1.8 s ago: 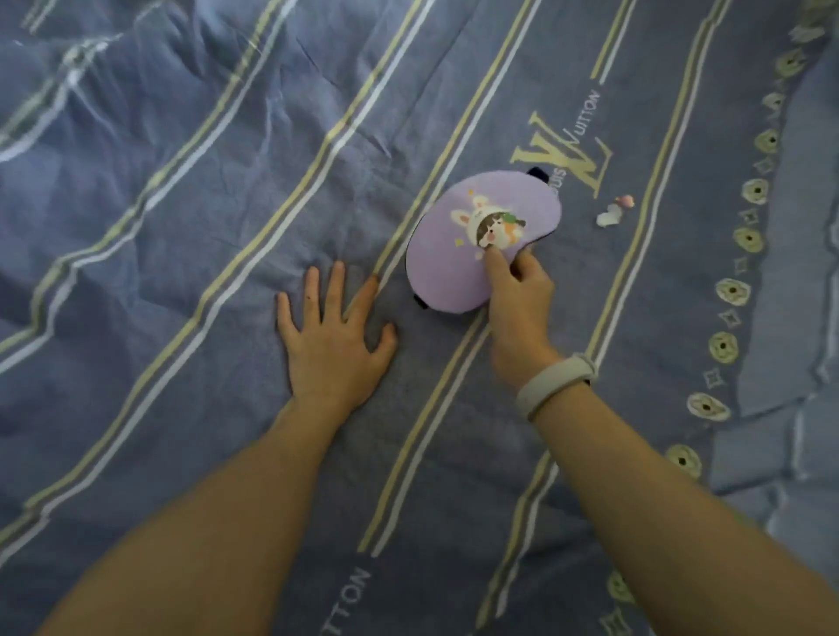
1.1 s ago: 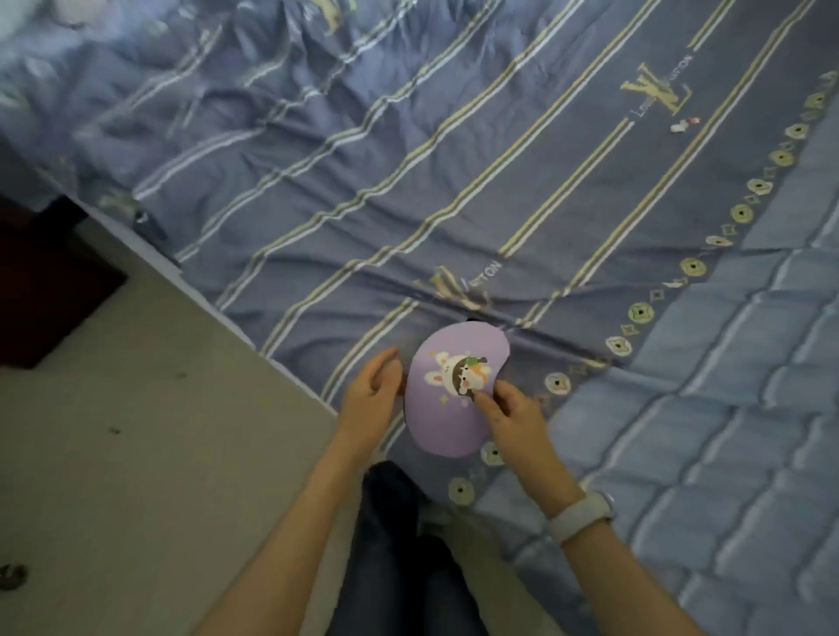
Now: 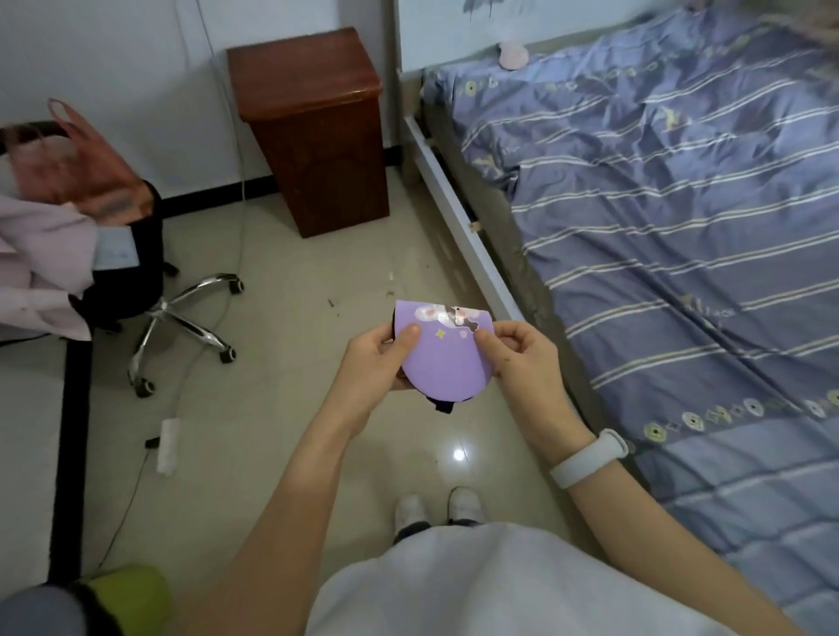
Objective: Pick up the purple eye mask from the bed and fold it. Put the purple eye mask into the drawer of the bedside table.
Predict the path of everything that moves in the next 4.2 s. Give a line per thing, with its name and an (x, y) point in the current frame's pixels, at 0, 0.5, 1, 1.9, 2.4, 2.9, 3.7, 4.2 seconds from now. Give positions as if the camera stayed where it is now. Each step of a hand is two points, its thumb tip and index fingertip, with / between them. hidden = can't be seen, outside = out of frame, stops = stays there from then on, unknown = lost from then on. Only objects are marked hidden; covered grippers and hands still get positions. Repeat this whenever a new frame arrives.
purple eye mask: (443, 349) (490, 359) (483, 332) (464, 408) (466, 445) (477, 433) (478, 354) (409, 214)
left hand: (416, 322)/(431, 323) (462, 330)/(478, 326) (437, 287)/(446, 305) (461, 352)/(455, 359) (479, 394)/(464, 393) (477, 363)/(469, 371) (447, 345)/(436, 329) (342, 224)/(339, 224)
right hand: (476, 329)/(477, 331) (524, 314)/(511, 323) (488, 367)/(479, 357) (505, 365)/(476, 339) (513, 335)/(503, 323) (476, 397)/(466, 401) (499, 352)/(498, 356) (423, 216)/(424, 218)

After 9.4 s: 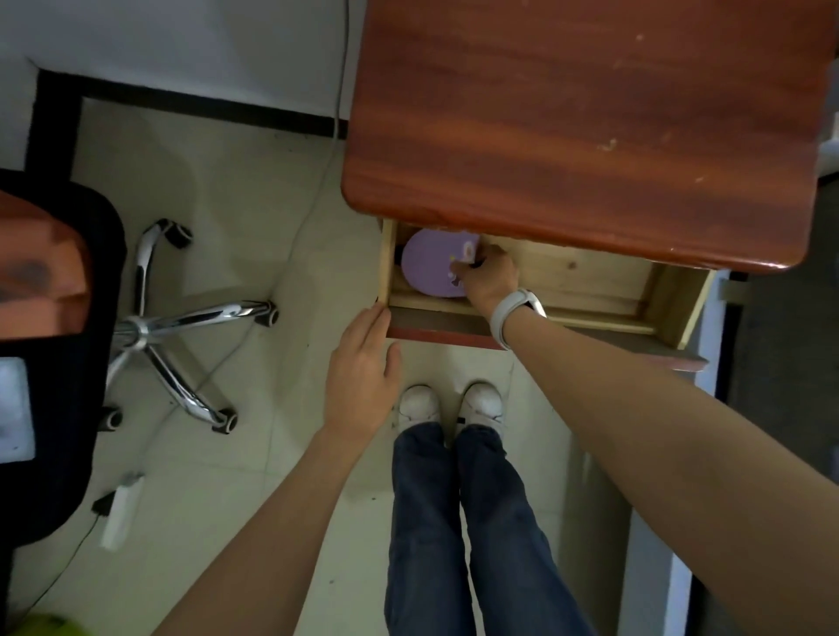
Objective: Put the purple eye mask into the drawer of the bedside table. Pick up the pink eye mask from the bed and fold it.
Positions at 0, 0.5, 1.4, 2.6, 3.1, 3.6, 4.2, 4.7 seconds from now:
left hand: (394, 342)/(385, 312) (449, 360)/(440, 320) outside outside outside outside outside outside
right hand: (452, 264)/(458, 268) (580, 336)/(571, 319) outside outside outside outside outside outside

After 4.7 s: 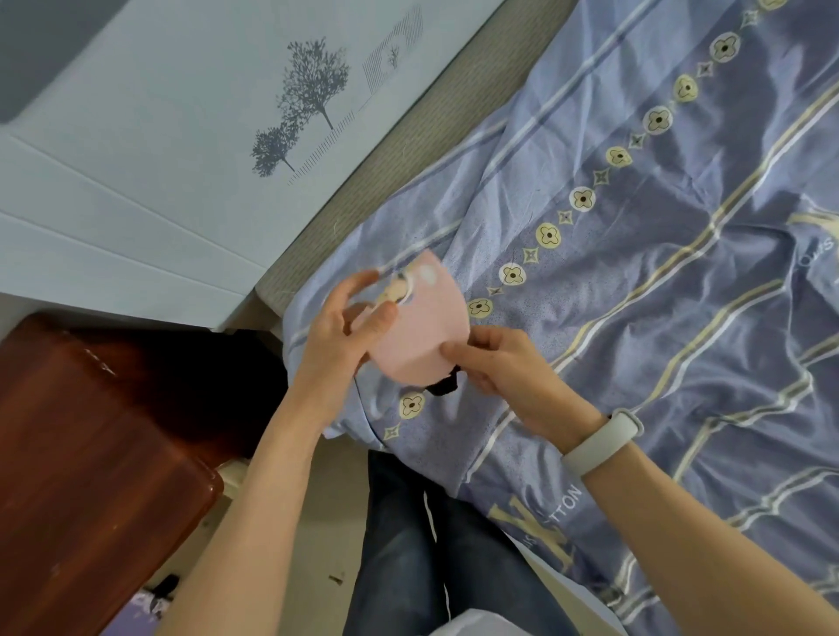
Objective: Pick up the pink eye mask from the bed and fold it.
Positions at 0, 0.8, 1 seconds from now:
pink eye mask: (416, 321) (435, 370) (438, 378)
left hand: (402, 303)/(392, 275) (419, 353)/(423, 331) (421, 361)/(434, 335)
right hand: (439, 346)/(443, 360) (474, 324)/(437, 321) (460, 330)/(448, 313)

